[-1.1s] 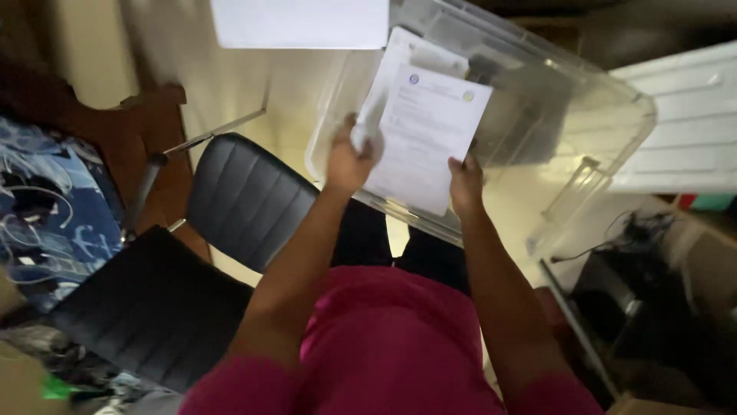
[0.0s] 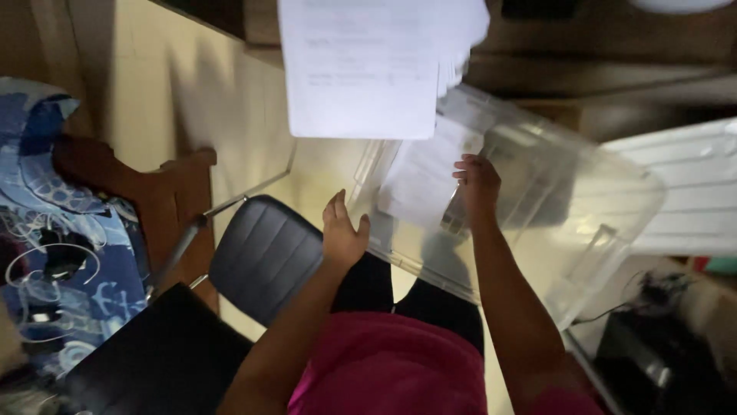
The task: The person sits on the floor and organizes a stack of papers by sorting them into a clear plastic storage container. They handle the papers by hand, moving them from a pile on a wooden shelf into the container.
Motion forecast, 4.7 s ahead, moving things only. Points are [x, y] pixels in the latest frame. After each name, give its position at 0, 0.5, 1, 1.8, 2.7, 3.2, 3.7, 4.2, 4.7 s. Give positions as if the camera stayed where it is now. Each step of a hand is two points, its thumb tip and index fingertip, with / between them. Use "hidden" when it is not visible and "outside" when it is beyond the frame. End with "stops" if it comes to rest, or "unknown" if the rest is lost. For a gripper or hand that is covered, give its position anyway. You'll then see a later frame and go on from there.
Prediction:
printed form sheets: [360, 60] [398, 88] [409, 127] [430, 211] [433, 173] [427, 171] [387, 231] stops
white sheet with blue mark: hidden hidden hidden [319, 123] [319, 123] [319, 123] [319, 123] [389, 65] [405, 102]
left hand: [364, 217]/[339, 189] [327, 156]/[352, 164] [347, 145]/[359, 142] [383, 193]/[397, 192] [375, 198]/[356, 183] [375, 203]/[351, 184] [370, 198]/[374, 189] [369, 135]/[364, 95] [352, 189]/[366, 174]
right hand: [466, 170]/[463, 160] [446, 157]/[448, 160] [473, 190]/[470, 187] [462, 201]/[460, 187] [440, 194]/[457, 183] [435, 195]/[456, 182] [456, 210]/[454, 204] [426, 193]/[424, 186] [472, 158]/[461, 148]

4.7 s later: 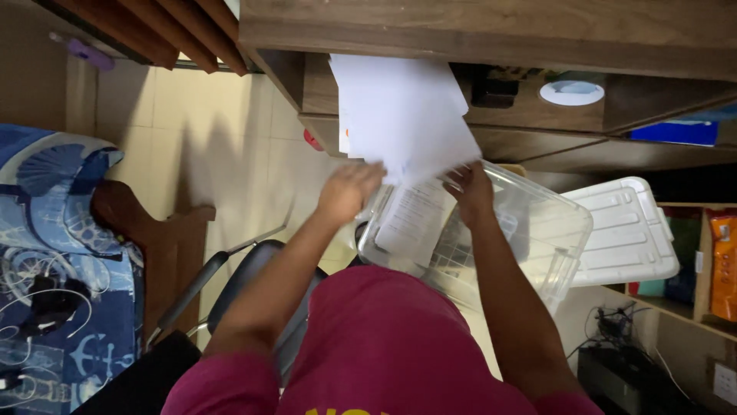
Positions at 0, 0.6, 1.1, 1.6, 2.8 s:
white sheet with blue mark: [410, 119] [449, 178] [423, 206] [420, 203] [398, 208]
left hand: [369, 187]/[382, 173] [377, 224]/[373, 188] [375, 223]/[353, 202] [365, 233]/[356, 216] [368, 222]/[366, 209]
right hand: [471, 161]/[460, 156] [461, 196]/[465, 191] [438, 224]/[446, 227] [424, 215]/[444, 209] [371, 147]/[386, 105]

